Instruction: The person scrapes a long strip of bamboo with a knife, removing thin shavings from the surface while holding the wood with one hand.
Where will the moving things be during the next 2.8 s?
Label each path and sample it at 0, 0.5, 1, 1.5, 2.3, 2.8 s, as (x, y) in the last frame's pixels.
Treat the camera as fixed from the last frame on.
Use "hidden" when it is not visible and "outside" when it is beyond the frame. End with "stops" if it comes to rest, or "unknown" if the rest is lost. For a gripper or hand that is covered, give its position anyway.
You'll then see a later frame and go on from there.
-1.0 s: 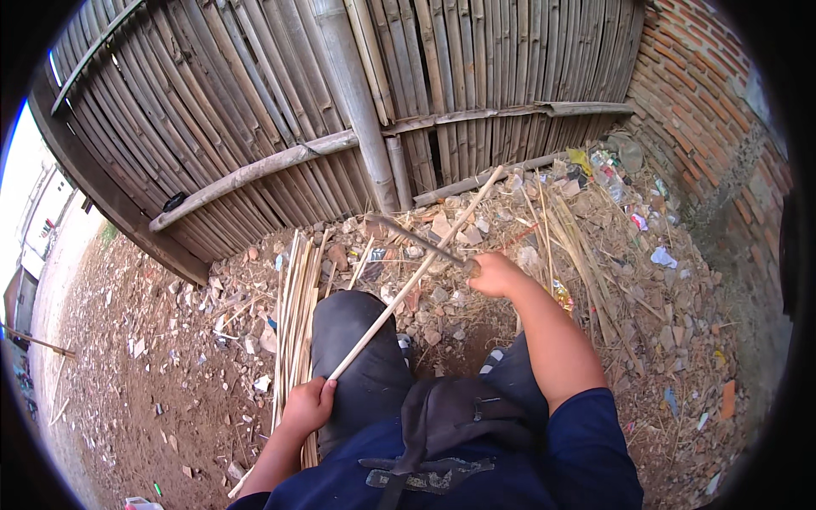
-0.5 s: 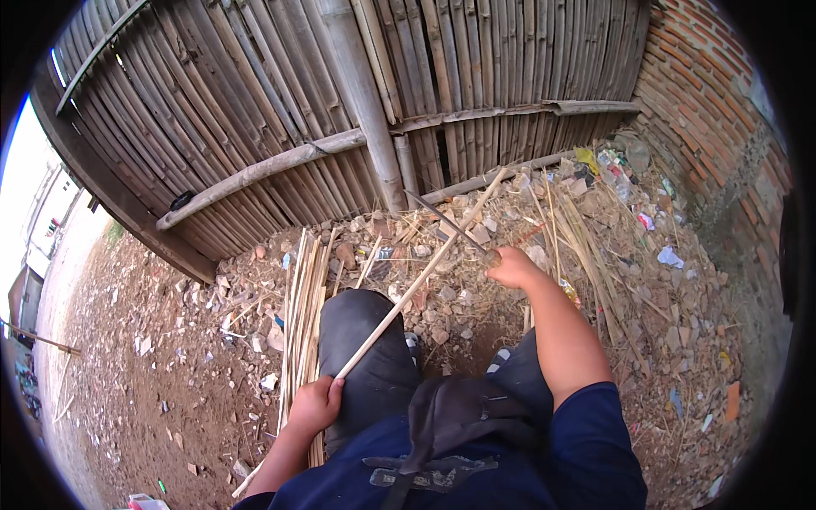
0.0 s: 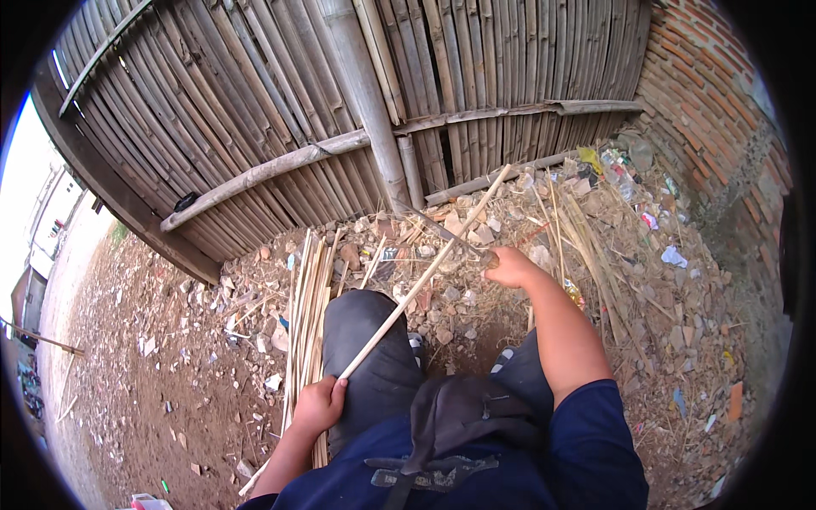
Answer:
long-bladed knife: (449, 235) (417, 250) (438, 235) (450, 229) (427, 246) (441, 234)

